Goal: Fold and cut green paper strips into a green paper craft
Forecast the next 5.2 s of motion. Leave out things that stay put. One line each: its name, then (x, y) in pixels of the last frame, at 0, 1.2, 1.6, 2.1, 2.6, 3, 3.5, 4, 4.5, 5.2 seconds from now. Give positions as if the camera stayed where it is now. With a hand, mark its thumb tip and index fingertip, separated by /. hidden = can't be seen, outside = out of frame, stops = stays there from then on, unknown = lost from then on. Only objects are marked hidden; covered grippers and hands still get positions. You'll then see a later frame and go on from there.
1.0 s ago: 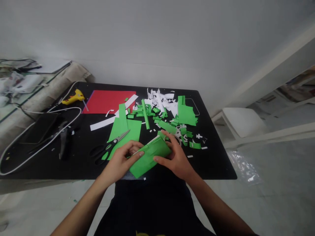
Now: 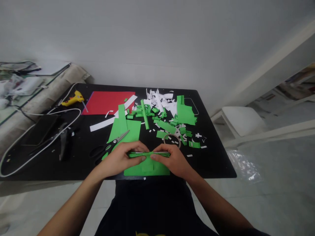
folded green paper craft: (148, 162) (148, 165) (148, 165) (147, 165) (147, 164) (149, 146) (147, 153) (146, 152) (145, 154) (142, 156)
left hand: (146, 156)/(147, 155) (147, 155)/(149, 156) (148, 155)/(147, 153) (147, 153)/(147, 154) (146, 153)/(146, 148) (140, 151)/(132, 147) (148, 152)/(141, 143) (149, 150)/(142, 144) (148, 149)/(141, 144) (138, 145)/(140, 142)
right hand: (150, 156)/(152, 156) (152, 154)/(149, 152) (151, 154)/(148, 153) (149, 156)/(148, 154) (151, 155)/(149, 152) (158, 142)/(159, 139) (153, 151)/(152, 145) (153, 152)/(153, 147) (148, 160)/(150, 143) (149, 152)/(149, 149)

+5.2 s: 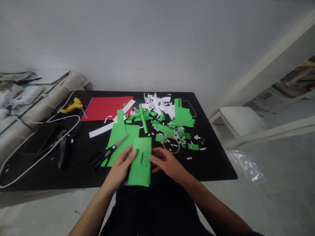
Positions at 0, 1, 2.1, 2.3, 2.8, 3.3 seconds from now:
folded green paper craft: (141, 161) (142, 162) (147, 152) (145, 146) (144, 144) (154, 149)
left hand: (137, 150)/(139, 146) (148, 159)/(142, 149) (147, 161)/(146, 155) (139, 151)/(136, 146) (141, 144)/(139, 141) (153, 150)/(149, 147)
right hand: (148, 157)/(148, 153) (143, 160)/(145, 158) (149, 146)/(150, 143) (148, 145)/(151, 141) (154, 140)/(156, 138) (165, 134)/(165, 145)

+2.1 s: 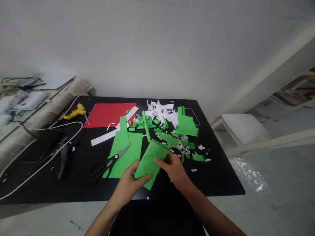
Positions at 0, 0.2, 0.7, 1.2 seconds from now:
folded green paper craft: (152, 164) (149, 157) (147, 154) (159, 161)
left hand: (151, 173)/(149, 166) (143, 162)/(140, 156) (145, 155)/(143, 150) (158, 162)/(153, 157)
right hand: (153, 158)/(154, 153) (152, 156)/(155, 152) (159, 152)/(160, 148) (170, 145)/(170, 156)

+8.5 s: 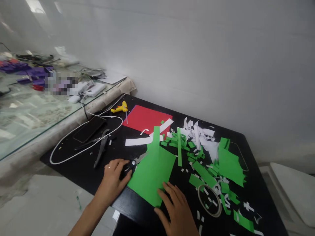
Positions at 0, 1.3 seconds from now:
black-handled scissors: (132, 165) (124, 154)
large green paper sheet: (152, 174) (258, 232)
left hand: (129, 169)/(130, 163) (150, 187)/(157, 174)
right hand: (160, 205)/(156, 190) (249, 210)/(245, 212)

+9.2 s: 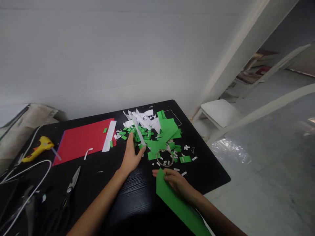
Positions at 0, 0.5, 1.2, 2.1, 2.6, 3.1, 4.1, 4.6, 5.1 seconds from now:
folded green paper craft: hidden hidden outside outside outside (86, 151) (115, 165) (121, 165) (118, 173)
large green paper sheet: (181, 206) (159, 203) (147, 206) (141, 186) (144, 195) stops
left hand: (144, 146)/(132, 132) (126, 157)/(128, 158) (36, 188)/(43, 187) unknown
right hand: (163, 179)/(158, 178) (146, 169)/(147, 171) (141, 176)/(147, 179) (144, 172)/(148, 165) (100, 148)/(98, 162) (108, 148)/(110, 142) (129, 154)/(129, 151) (128, 155)/(132, 151) (133, 147)/(131, 151)

